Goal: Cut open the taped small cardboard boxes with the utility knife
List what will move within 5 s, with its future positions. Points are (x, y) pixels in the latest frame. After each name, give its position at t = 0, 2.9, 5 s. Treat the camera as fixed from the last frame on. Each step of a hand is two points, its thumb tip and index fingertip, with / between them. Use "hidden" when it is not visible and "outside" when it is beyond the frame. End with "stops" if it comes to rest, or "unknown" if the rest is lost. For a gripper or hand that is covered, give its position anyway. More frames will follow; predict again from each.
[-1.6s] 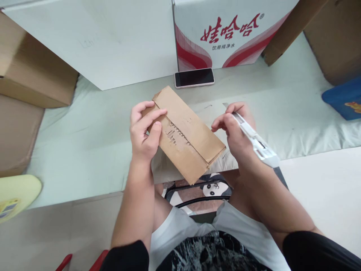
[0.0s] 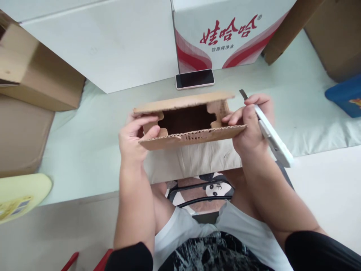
small brown cardboard box: (188, 122) (187, 122) (173, 134)
white utility knife: (270, 132) (249, 128) (275, 121)
left hand: (159, 124)/(155, 120) (159, 149)/(145, 115) (118, 154)/(101, 147)
right hand: (248, 100)/(243, 105) (234, 112)/(247, 106) (248, 107)/(261, 99)

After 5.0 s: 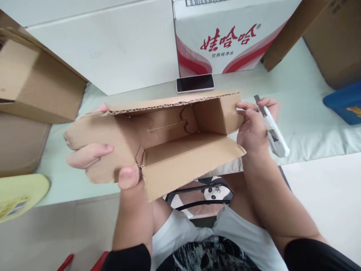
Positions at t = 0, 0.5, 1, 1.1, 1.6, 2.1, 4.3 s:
small brown cardboard box: (172, 139) (171, 135) (163, 102) (150, 93) (162, 96) (177, 91) (179, 99)
white utility knife: (273, 128) (273, 128) (262, 127) (251, 129) (247, 132) (248, 130) (254, 154)
right hand: (246, 114)/(259, 106) (245, 114)/(260, 107) (236, 110)/(247, 108) (227, 115)/(237, 110) (222, 120)/(233, 113) (220, 117)/(236, 110) (219, 132)/(220, 128)

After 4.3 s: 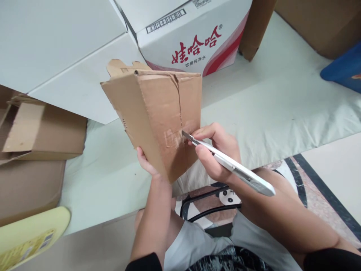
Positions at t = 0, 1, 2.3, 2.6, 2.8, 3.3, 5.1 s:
small brown cardboard box: (161, 117) hidden (161, 125) (165, 124) (162, 122) (148, 122) (171, 158)
white utility knife: (231, 164) (269, 149) hidden hidden hidden hidden hidden
right hand: (194, 147)/(193, 144) (219, 141)/(222, 141) (205, 125)/(211, 120) (228, 105)/(209, 124) (232, 104)/(214, 108) (184, 154)/(182, 138) (208, 124)/(209, 114)

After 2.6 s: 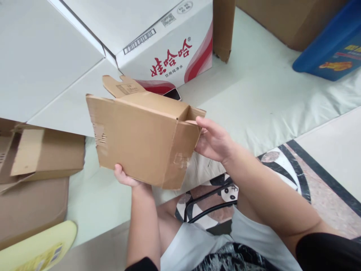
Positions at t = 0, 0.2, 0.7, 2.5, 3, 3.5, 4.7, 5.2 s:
small brown cardboard box: (146, 135) (143, 134) (136, 133) (162, 163) (129, 131) (147, 142) (125, 129) hidden
left hand: (116, 163)/(121, 147) (115, 161)/(121, 146) (112, 161)/(119, 144) (99, 162)/(114, 150) (98, 166)/(125, 146) (124, 155)/(130, 151) (127, 152)/(135, 146) (139, 155)/(146, 157)
right hand: (191, 115)/(183, 131) (198, 112)/(188, 116) (166, 160)/(165, 146) (188, 129)/(191, 119) (175, 140)/(178, 132) (179, 131)/(178, 125) (166, 156)/(166, 140) (325, 32)/outside

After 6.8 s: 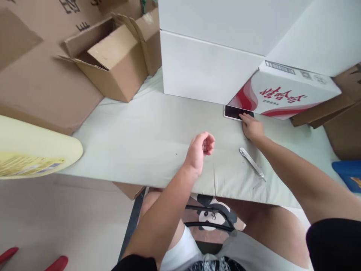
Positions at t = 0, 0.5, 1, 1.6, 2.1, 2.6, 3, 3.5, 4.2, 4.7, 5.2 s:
small brown cardboard box: (110, 62) (110, 62) (110, 62) (162, 104) (205, 148) (205, 140) (204, 138) (203, 138) (204, 141) (193, 138) (229, 135)
left hand: (209, 132)/(212, 142) (197, 134)/(202, 144) (139, 129)/(144, 137) (85, 140)/(95, 150) (192, 115)/(188, 105) (201, 114)/(187, 109) (195, 119)/(187, 107) (197, 114)/(187, 110) (196, 123)/(200, 116) (172, 119)/(178, 112) (219, 133)/(207, 151)
right hand: (243, 121)/(238, 115) (242, 121)/(236, 116) (130, 102)/(122, 98) (193, 142)/(181, 138) (260, 191)/(246, 192) (260, 167)/(256, 176) (257, 164)/(255, 165) (251, 161)/(251, 155) (248, 162)/(243, 151) (242, 158)/(233, 141) (275, 174)/(285, 144)

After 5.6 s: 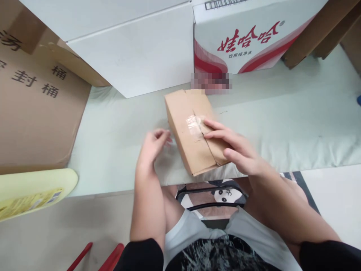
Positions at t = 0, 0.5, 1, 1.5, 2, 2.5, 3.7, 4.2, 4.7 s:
white utility knife: (246, 145) (246, 145) (290, 117) (263, 154) (254, 155) (247, 156) (234, 132) (235, 127) hidden
small brown cardboard box: (195, 132) (187, 139) (193, 138) (207, 141) (206, 140) (206, 139) hidden (185, 132) (190, 119)
left hand: (171, 130)/(169, 138) (173, 133)/(174, 120) (177, 132)/(179, 119) (197, 136)/(198, 122) stops
right hand: (220, 153)/(202, 138) (221, 127)/(222, 119) (275, 102)/(287, 112) (233, 152)/(232, 147) (228, 149)/(223, 146) (220, 147)/(216, 145) (232, 137)/(222, 128) (210, 167)/(199, 140) (221, 132)/(233, 131)

